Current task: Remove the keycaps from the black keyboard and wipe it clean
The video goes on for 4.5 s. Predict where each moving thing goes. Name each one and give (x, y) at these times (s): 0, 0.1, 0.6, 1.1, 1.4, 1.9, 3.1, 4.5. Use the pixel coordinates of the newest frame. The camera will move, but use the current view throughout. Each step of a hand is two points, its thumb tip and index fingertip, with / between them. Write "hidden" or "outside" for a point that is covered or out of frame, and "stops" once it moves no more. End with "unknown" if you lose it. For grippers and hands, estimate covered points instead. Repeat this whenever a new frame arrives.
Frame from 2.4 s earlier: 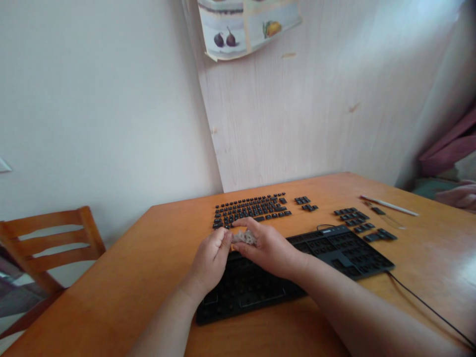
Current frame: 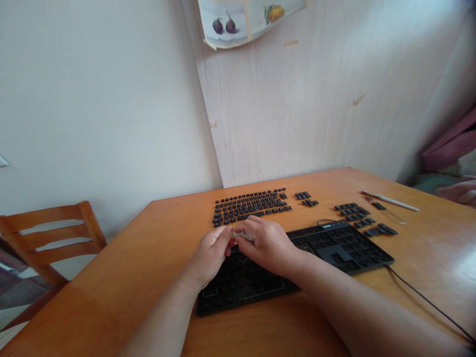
crumpled white cleaning wipe: (244, 236) (245, 233) (253, 245) (248, 234) (251, 232) (256, 241) (236, 247) (235, 245)
left hand: (231, 227)/(234, 245) (230, 227)/(235, 243) (236, 235)/(241, 234) (233, 228)/(235, 246) (229, 225)/(232, 242) (208, 220)/(213, 236) (211, 224)/(215, 239) (213, 224)/(214, 236)
right hand: (239, 238)/(236, 238) (239, 235)/(239, 237) (239, 231)/(243, 236) (240, 237)/(234, 237) (243, 236)/(241, 240) (251, 245)/(251, 247) (232, 253)/(234, 254) (232, 250)/(235, 252)

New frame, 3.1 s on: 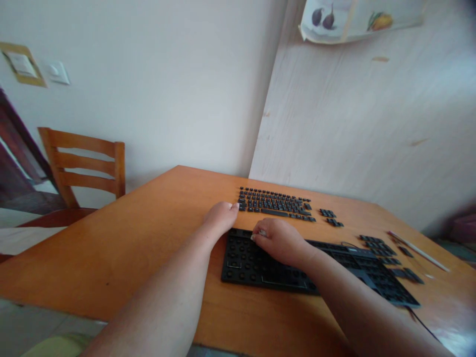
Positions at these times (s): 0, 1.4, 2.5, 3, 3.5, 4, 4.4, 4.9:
crumpled white cleaning wipe: (260, 233) (260, 231) (282, 232) (301, 236) (322, 241) (310, 230) (316, 231) (331, 236)
left hand: (239, 204)/(235, 219) (240, 204)/(235, 216) (262, 227)/(248, 231) (261, 226)/(246, 231) (260, 226)/(245, 232) stops
right hand: (256, 237)/(256, 239) (256, 234)/(257, 237) (280, 236)/(277, 238) (299, 242)/(296, 242) (317, 246)/(316, 246) (306, 236)/(303, 237) (316, 239)/(312, 238) (329, 242)/(325, 242)

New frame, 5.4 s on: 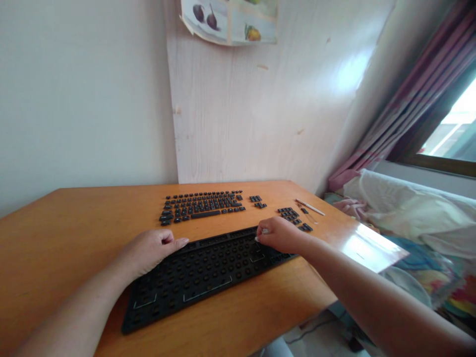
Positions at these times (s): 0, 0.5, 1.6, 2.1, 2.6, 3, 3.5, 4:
crumpled white cleaning wipe: (264, 232) (275, 249) (282, 238) (285, 236) (287, 242) (281, 222) (285, 216) (274, 221)
right hand: (261, 239)/(260, 240) (272, 256)/(269, 256) (277, 240)/(277, 243) (279, 241)/(280, 244) (283, 245)/(282, 248) (276, 225)/(275, 228) (283, 218)/(282, 223) (271, 224)/(270, 226)

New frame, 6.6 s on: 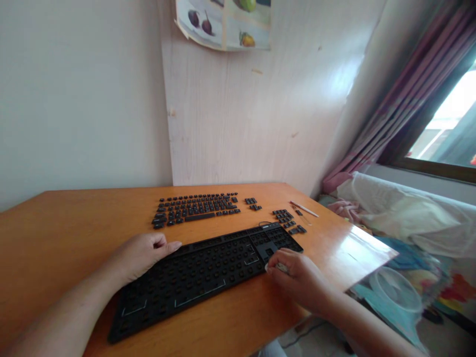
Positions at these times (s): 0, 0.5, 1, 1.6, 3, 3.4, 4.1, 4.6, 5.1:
crumpled white cleaning wipe: (280, 267) (263, 243) (256, 234) (251, 237) (216, 248) (203, 253) (185, 257) (164, 263) (144, 270)
left hand: (179, 245)/(161, 258) (181, 245)/(162, 258) (182, 244)/(164, 258) (182, 244)/(164, 257) (184, 244)/(168, 256) (185, 245)/(169, 255) (176, 231)/(167, 253) (163, 219)/(166, 248) (145, 211)/(162, 241)
right hand: (275, 271)/(271, 273) (254, 248)/(256, 252) (253, 241)/(252, 244) (251, 242)/(250, 243) (217, 253)/(214, 256) (204, 257)/(202, 261) (186, 264)/(184, 264) (169, 268)/(168, 273) (146, 275)/(147, 281)

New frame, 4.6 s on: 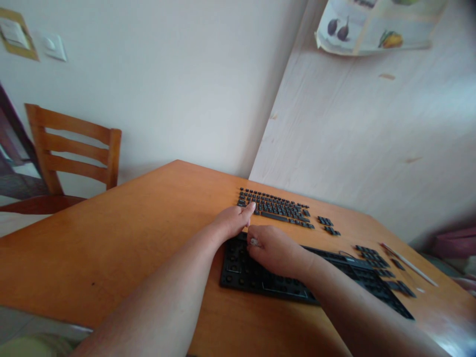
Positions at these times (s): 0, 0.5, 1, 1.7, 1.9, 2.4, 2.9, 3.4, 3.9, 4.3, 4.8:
crumpled white cleaning wipe: (253, 241) (240, 239) (238, 241) (280, 242) (285, 238) (284, 236) (281, 235) stops
left hand: (257, 204)/(248, 228) (247, 192)/(247, 221) (242, 188)/(247, 217) (257, 195)/(258, 216) (260, 196)/(262, 221) (267, 203)/(263, 230) (270, 211)/(264, 228) (262, 198)/(262, 226) (269, 207)/(263, 225) stops
right hand: (256, 247)/(256, 251) (240, 244)/(242, 248) (234, 245)/(234, 248) (275, 227)/(274, 229) (280, 222)/(279, 225) (277, 225)/(277, 223) stops

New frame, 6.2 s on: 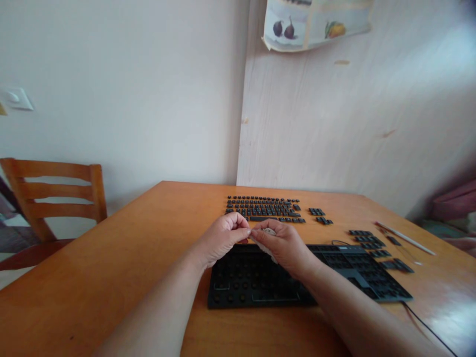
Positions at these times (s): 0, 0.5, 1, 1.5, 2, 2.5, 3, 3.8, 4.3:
crumpled white cleaning wipe: (266, 239) (284, 235) (315, 244) (331, 251) (321, 255) (316, 253) (313, 254) (307, 254) (294, 256)
left hand: (253, 230)/(248, 231) (233, 219)/(229, 225) (231, 222)/(227, 229) (233, 223)/(227, 231) (236, 225)/(229, 236) stops
right hand: (253, 232)/(254, 235) (276, 239)/(277, 241) (311, 252)/(311, 253) (330, 257)/(328, 257) (321, 259)/(318, 259) (317, 258)/(313, 260) (314, 261)/(309, 260) (306, 259)/(305, 259) (294, 258)/(294, 260)

